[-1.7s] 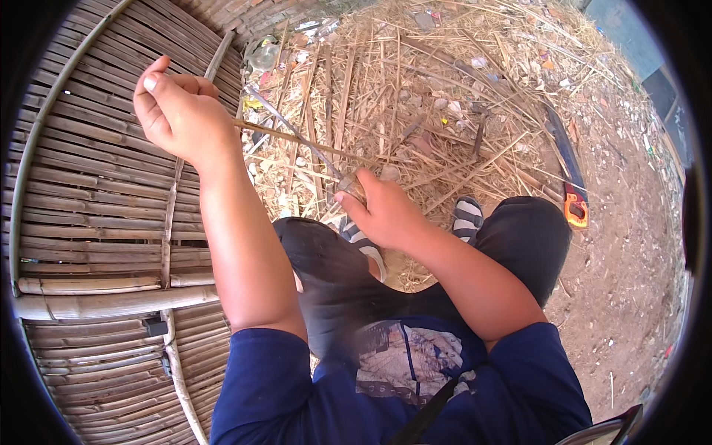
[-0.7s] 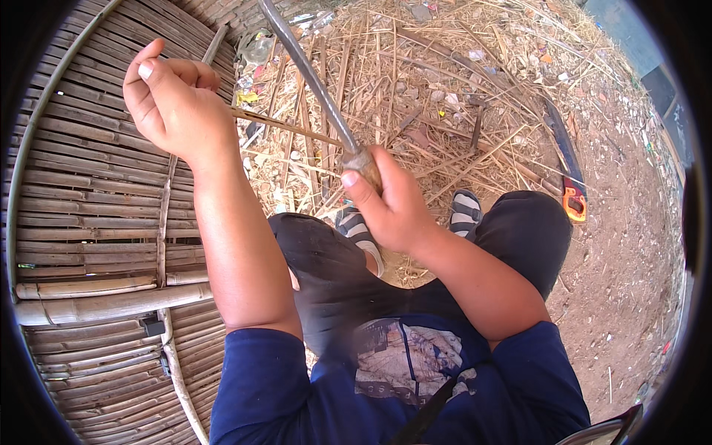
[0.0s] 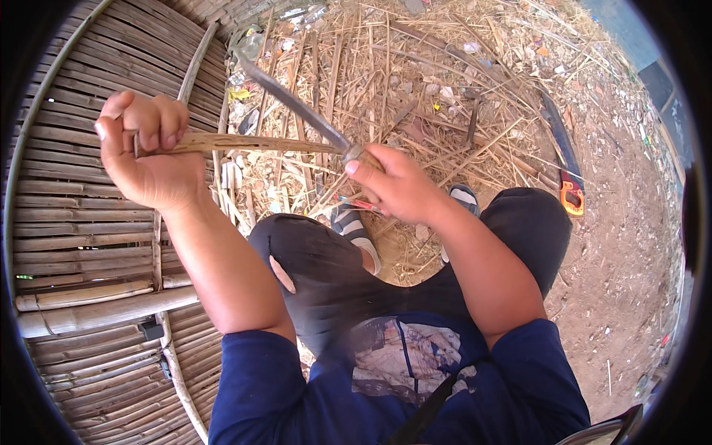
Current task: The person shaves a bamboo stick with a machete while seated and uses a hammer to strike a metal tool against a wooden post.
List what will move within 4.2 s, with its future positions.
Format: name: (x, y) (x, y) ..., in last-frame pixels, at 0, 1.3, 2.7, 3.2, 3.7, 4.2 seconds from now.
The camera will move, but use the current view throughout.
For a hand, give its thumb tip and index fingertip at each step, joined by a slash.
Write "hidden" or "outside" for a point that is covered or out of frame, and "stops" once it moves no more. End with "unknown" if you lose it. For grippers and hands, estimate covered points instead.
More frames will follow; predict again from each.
bamboo strip: (245, 142) (225, 153) stops
machete with wooden handle: (309, 115) (275, 129) (351, 156) (268, 157) (269, 159) (272, 163)
left hand: (95, 128)/(131, 94) (135, 152)/(146, 137) (139, 159)/(151, 137) (141, 165)/(150, 147) stops
right hand: (349, 165)/(354, 175) (307, 199)/(323, 183) (359, 177)/(375, 177) (297, 198)/(313, 192) (303, 198)/(317, 187) (300, 195)/(316, 185)

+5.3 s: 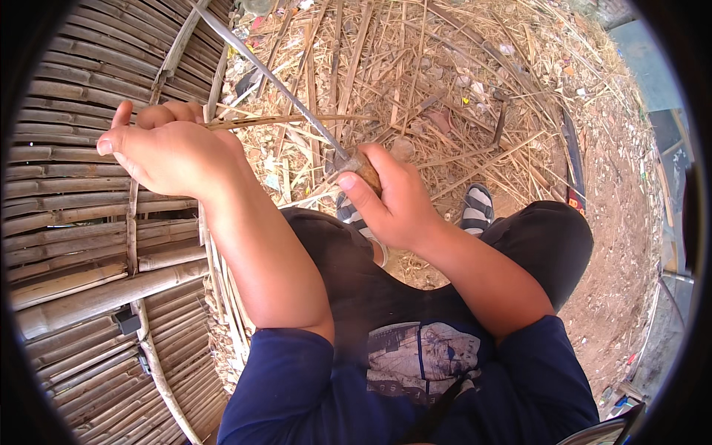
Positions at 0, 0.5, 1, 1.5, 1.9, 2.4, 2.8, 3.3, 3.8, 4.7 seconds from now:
machete with wooden handle: (298, 106) (291, 124) (301, 127) (374, 118) (323, 134) (300, 133) (274, 129) (288, 135) (300, 134) (310, 119)
left hand: (104, 152)/(131, 102) (106, 155)/(133, 110) (104, 159)/(134, 109) (107, 154)/(139, 101) (102, 151)/(136, 104) (88, 153)/(152, 108) (97, 130)/(149, 108) (98, 134)/(146, 112) (99, 131)/(145, 110) (113, 112)/(153, 105)
right hand: (341, 182)/(355, 172) (334, 189)/(350, 182) (339, 188)/(355, 181) (381, 159)/(387, 162) (350, 179)/(361, 175) (342, 193)/(355, 185) (328, 197)/(347, 187) (335, 192)/(347, 180) (345, 186)/(356, 181) (344, 184)/(358, 169)

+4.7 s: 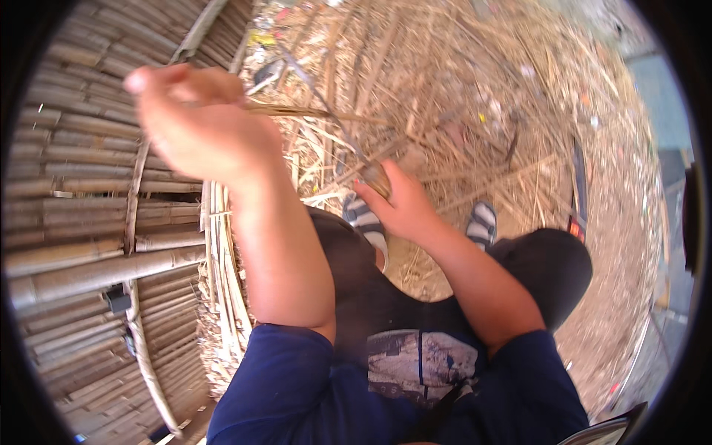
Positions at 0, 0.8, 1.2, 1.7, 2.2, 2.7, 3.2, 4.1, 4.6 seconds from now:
bamboo strip: (280, 110) (274, 116) (297, 114) (309, 115) (311, 112) (311, 108) (309, 114) (301, 114) (295, 116)
machete with wooden handle: (334, 117) (324, 132) (298, 145) (298, 136) (385, 145) (380, 146) (360, 138) (328, 128) (353, 136)
left hand: (138, 78)/(182, 78) (122, 102)/(171, 85) (118, 105)/(165, 93) (135, 85)/(176, 96) (137, 82)/(178, 93) (134, 73)/(173, 81) (110, 108)/(147, 101) (116, 93)/(142, 100) (111, 99)/(136, 109)
right hand: (361, 186)/(375, 173) (351, 196)/(365, 181) (339, 202)/(350, 181) (351, 202)/(361, 173) (396, 192)/(406, 181) (382, 184)/(392, 174) (371, 185)/(378, 173) (352, 186)/(360, 172) (361, 179)/(371, 172)

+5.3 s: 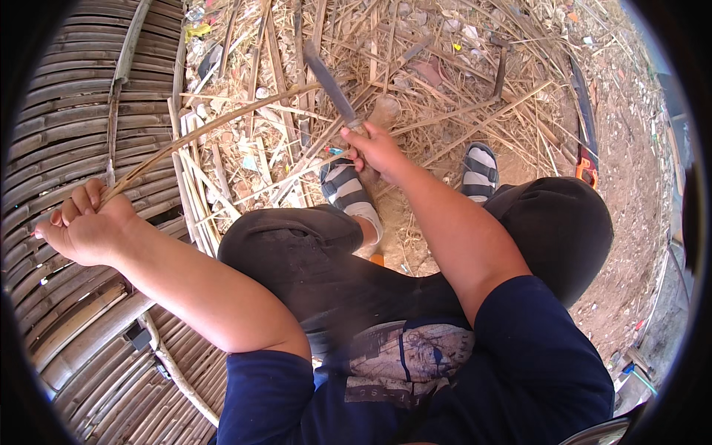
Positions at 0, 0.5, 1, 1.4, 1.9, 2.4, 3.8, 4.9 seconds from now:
machete with wooden handle: (337, 96) (332, 108) (344, 108) (332, 110) (332, 110) (330, 106) (325, 111) (322, 106)
right hand: (342, 132)/(347, 137) (327, 158)/(337, 154) (343, 156)/(350, 155) (331, 161)/(337, 157) (333, 160)/(338, 158) (335, 159)/(340, 154) (330, 166)/(338, 160) (326, 160)/(332, 157)

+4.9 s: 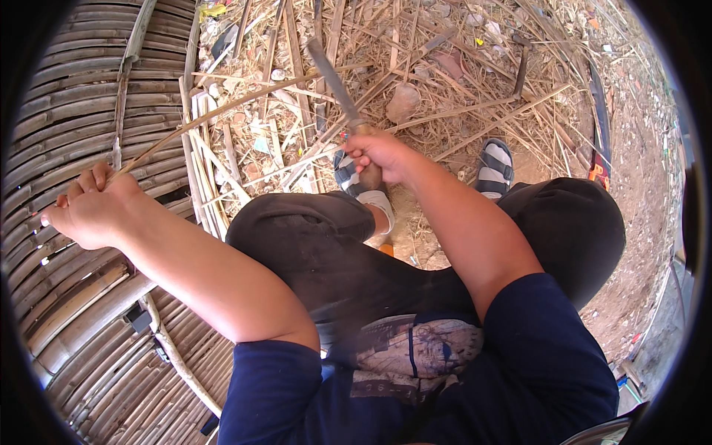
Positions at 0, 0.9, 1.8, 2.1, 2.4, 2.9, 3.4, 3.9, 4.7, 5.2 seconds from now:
bamboo strip: (215, 112) (216, 109) (202, 114) (195, 117) (197, 120) (206, 111) (209, 105) (211, 105) (208, 103) (201, 110)
machete with wooden handle: (340, 91) (294, 98) (257, 95) (236, 105) (296, 90) (329, 87) (295, 90) (271, 94) (322, 87) (307, 82)
left hand: (48, 210)/(67, 197) (46, 213)/(66, 195) (48, 206)/(63, 190) (45, 209)/(61, 190) (44, 212)/(63, 191) (32, 230)/(59, 186) (24, 217)/(53, 183) (30, 212)/(55, 187) (30, 207)/(57, 180) (31, 224)/(54, 179)
right hand: (342, 146)/(348, 143) (318, 157)/(324, 147) (286, 145)/(306, 133) (272, 157)/(294, 140) (318, 135)/(335, 125) (345, 135)/(355, 123) (326, 144)/(335, 129) (305, 149)/(314, 134) (334, 133)/(348, 122) (330, 136)/(341, 122)

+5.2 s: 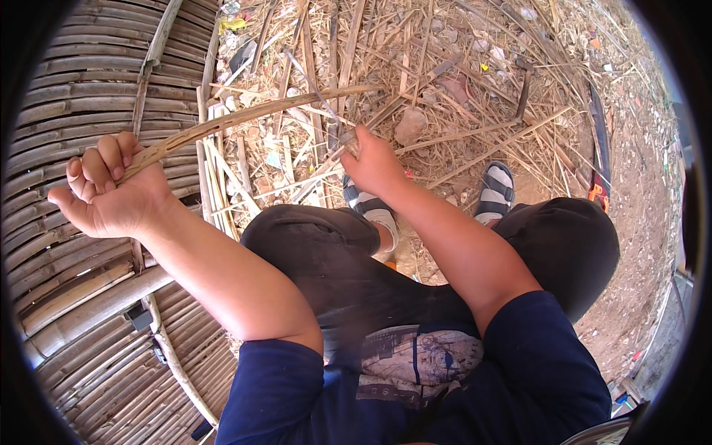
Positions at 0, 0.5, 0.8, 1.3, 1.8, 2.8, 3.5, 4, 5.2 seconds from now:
bamboo strip: (228, 120) (227, 124) (226, 122) (218, 132) (226, 126) (212, 141) (168, 143) (172, 128) (211, 113)
machete with wooden handle: (323, 102) (334, 107) (275, 115) (243, 128) (348, 100) (266, 50) (259, 40) (275, 33) (273, 116)
left hand: (51, 203)/(80, 164) (49, 229)/(77, 192) (49, 244)/(76, 200) (61, 273)/(78, 224) (60, 269)/(78, 220) (76, 303)/(83, 239) (54, 268)/(65, 166) (50, 206)/(84, 140) (91, 127)/(89, 103)
right hand: (341, 154)/(352, 142) (351, 154)/(361, 141) (312, 164)/(315, 144) (301, 176)/(302, 152) (361, 150)/(374, 136) (295, 105)/(301, 85) (279, 97)/(293, 78) (281, 91)/(293, 76) (329, 190)/(355, 170)

